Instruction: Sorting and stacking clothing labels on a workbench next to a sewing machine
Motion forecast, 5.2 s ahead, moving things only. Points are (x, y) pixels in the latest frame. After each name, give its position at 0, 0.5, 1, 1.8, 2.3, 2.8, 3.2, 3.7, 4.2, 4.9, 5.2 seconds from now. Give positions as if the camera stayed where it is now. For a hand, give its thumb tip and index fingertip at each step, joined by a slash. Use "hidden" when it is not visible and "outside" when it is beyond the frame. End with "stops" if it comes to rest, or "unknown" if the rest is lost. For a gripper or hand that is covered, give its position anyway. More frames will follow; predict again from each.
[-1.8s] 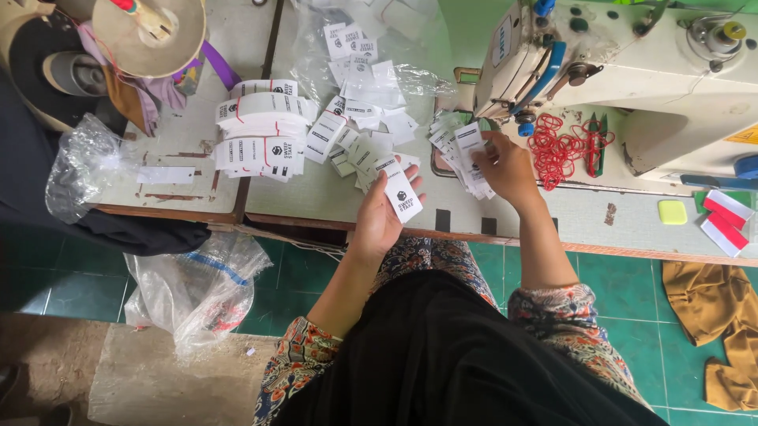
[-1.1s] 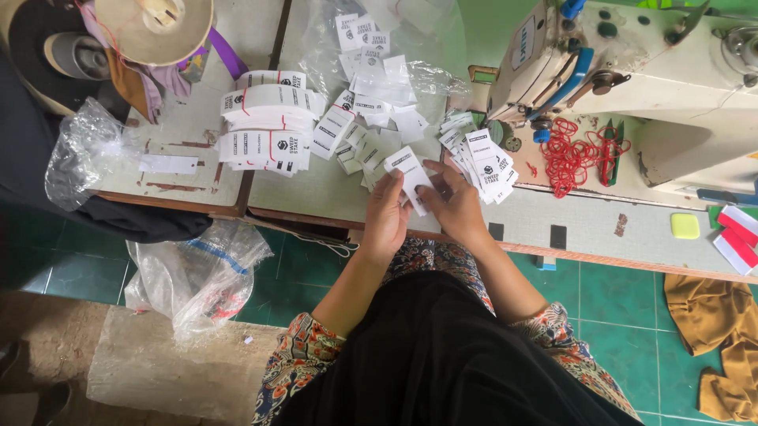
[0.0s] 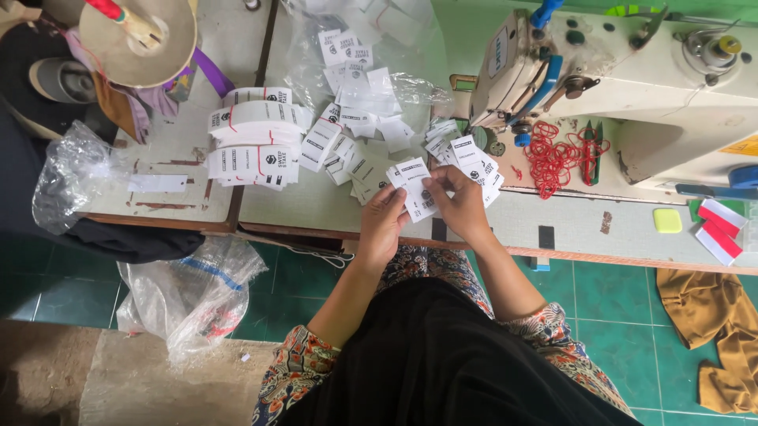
right hand: (426, 183)/(426, 181) (467, 153)/(471, 139) (412, 192)/(418, 169) (420, 185)/(422, 181) (476, 155)/(484, 137) (411, 194)/(415, 173) (410, 196)/(419, 170) (417, 191)/(418, 180) (418, 192)/(418, 186) (437, 175)/(438, 167) (417, 189)/(418, 184)

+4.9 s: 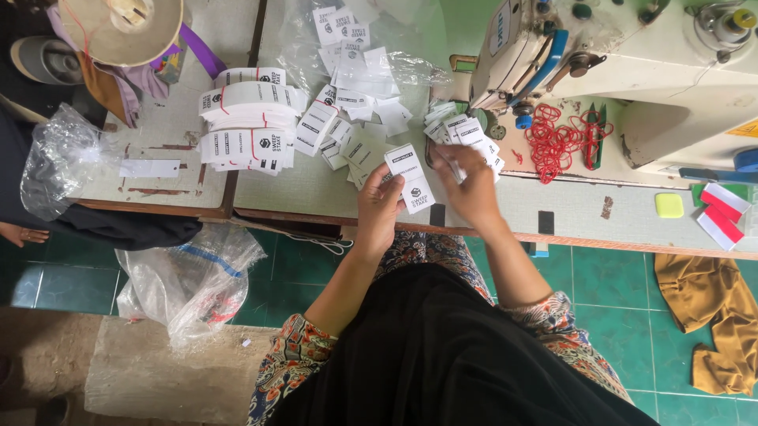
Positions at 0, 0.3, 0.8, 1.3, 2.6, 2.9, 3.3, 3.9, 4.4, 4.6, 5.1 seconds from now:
left hand: (401, 179)/(397, 161) (398, 180)/(393, 164) (396, 176)/(391, 162) (398, 177)/(396, 163) (401, 183)/(403, 165) (405, 183)/(405, 164) (409, 177)/(404, 163) (413, 183)/(407, 179) stops
right hand: (437, 161)/(437, 153) (416, 176)/(417, 170) (412, 180)/(411, 163) (417, 182)/(415, 168) (417, 199)/(413, 181) (422, 190)/(416, 187) (412, 197)/(418, 186) (406, 195)/(411, 180) (407, 195)/(410, 181) (405, 197)/(410, 181) (418, 184)/(417, 176)

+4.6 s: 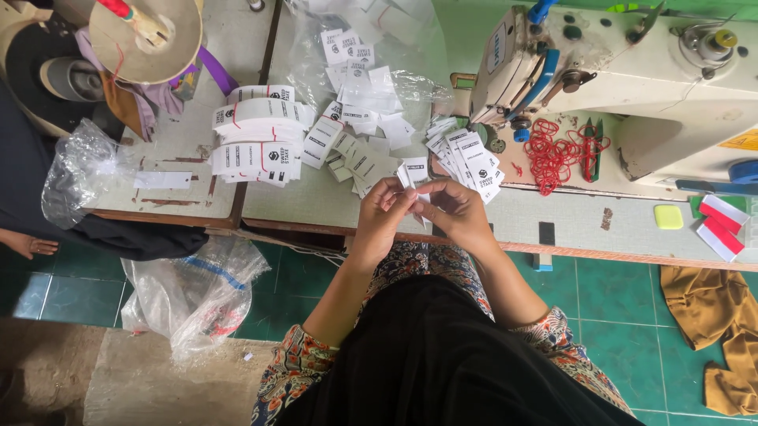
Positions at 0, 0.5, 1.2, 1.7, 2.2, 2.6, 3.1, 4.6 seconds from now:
small bunch of white clothing labels: (416, 187) (413, 191) (415, 189) (416, 189) (415, 191) (412, 191) (408, 189) (376, 145)
thick stack of white clothing labels: (468, 159) (468, 159) (468, 159) (468, 159) (468, 159) (468, 159) (468, 159) (453, 152)
left hand: (415, 193)/(411, 191) (410, 192)/(409, 189) (413, 190)/(406, 186) (413, 191)/(407, 185) (412, 191)/(405, 188) (411, 192)/(404, 190) (409, 189)/(403, 186) (396, 169)/(390, 158)
right hand: (407, 208)/(412, 192) (421, 196)/(420, 188) (420, 191)/(418, 181) (411, 198)/(411, 187) (410, 203)/(412, 189) (402, 207)/(406, 191) (400, 203)/(402, 188) (447, 173)/(472, 149)

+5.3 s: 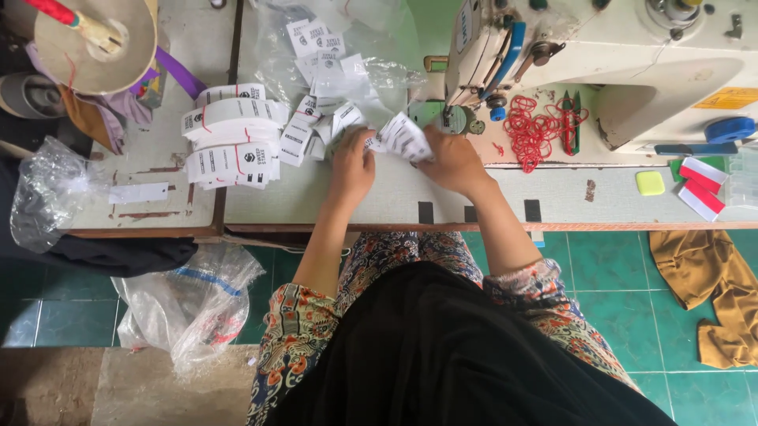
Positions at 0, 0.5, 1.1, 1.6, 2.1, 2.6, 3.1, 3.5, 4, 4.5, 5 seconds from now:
small bunch of white clothing labels: (351, 128) (385, 158) stops
thick stack of white clothing labels: (404, 138) (399, 188) (410, 182) (395, 186) (404, 192) (405, 196) (407, 194) (410, 202) (413, 190) (402, 189) (390, 197)
left hand: (370, 149)/(373, 132) (406, 197)/(396, 157) (401, 196)/(398, 170) (392, 198)/(388, 171) (393, 205)/(400, 175) (393, 203)/(404, 171) (401, 203)/(401, 178) (395, 201)/(399, 189) (402, 205)/(398, 188) (396, 203)/(393, 182) (395, 203)/(381, 182)
right hand: (425, 163)/(423, 143) (418, 192)/(408, 175) (436, 157)/(431, 150) (398, 196)/(397, 165) (420, 195)/(412, 178) (417, 192)/(409, 179) (420, 195)/(411, 176) (408, 221)/(414, 174) (476, 170)/(475, 146) (406, 203)/(402, 171) (406, 197)/(395, 179)

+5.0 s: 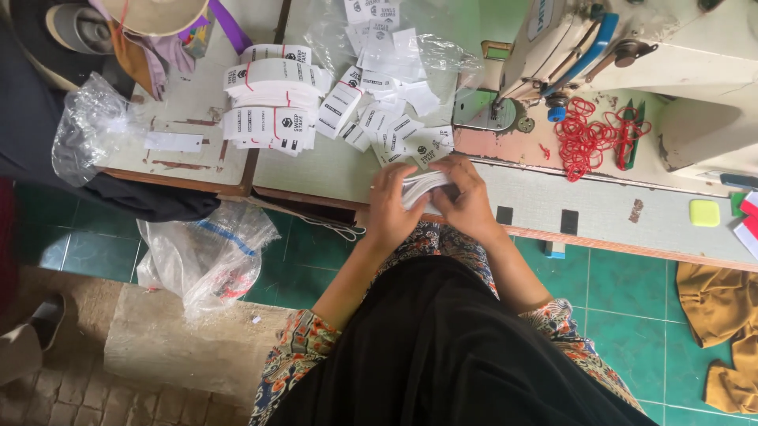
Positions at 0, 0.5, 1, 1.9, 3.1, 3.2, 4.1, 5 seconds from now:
thick stack of white clothing labels: (423, 187) (418, 184) (432, 185) (450, 175) (440, 177) (441, 177) (449, 177) (435, 176)
left hand: (424, 194)/(415, 169) (407, 193)/(406, 161) (397, 196)/(414, 161) (435, 192)/(435, 176) (421, 190)/(433, 168) (419, 194)/(431, 169) (442, 184)/(441, 173) (425, 188)/(417, 179)
right hand: (438, 189)/(430, 169) (438, 187)/(432, 167) (449, 195)/(446, 175) (476, 178)/(480, 150) (461, 182)/(450, 164) (466, 181)/(453, 160) (517, 164)/(519, 141) (457, 178)/(449, 163)

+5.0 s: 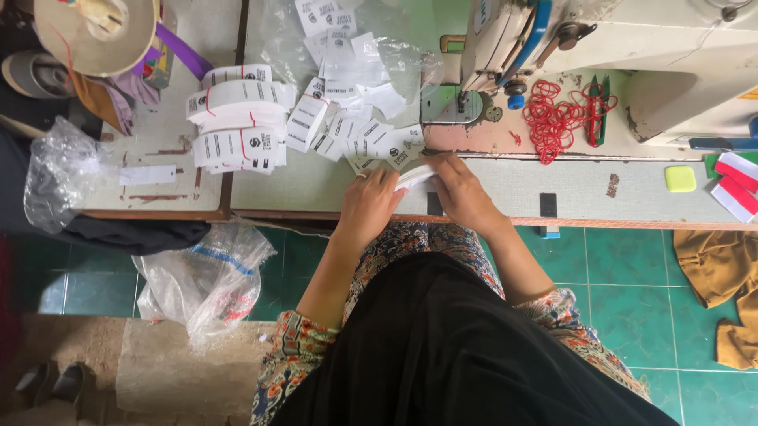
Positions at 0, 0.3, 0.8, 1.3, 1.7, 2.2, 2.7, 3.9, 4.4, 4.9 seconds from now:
thick stack of white clothing labels: (410, 178) (413, 178) (426, 174) (423, 181) (423, 176) (381, 158) (403, 179) (415, 214) (400, 190) (390, 173)
red rubber band: hidden hidden hidden hidden hidden hidden hidden (423, 206) (405, 187) (388, 176)
left hand: (402, 190)/(393, 182) (416, 188)/(401, 179) (421, 184)/(413, 182) (420, 183)/(412, 183) (416, 185)/(410, 184) (382, 164)/(376, 158) (401, 166)/(412, 165) (429, 205)/(433, 204) (404, 191)/(397, 181) (382, 175)/(371, 161)
right hand: (431, 177)/(421, 163) (436, 176)/(421, 167) (469, 154)/(471, 134) (432, 185)/(425, 173) (446, 174)/(444, 161) (522, 123)/(525, 114) (414, 168)/(414, 170) (420, 193)/(412, 182) (423, 158)/(422, 136) (390, 167)/(408, 130)

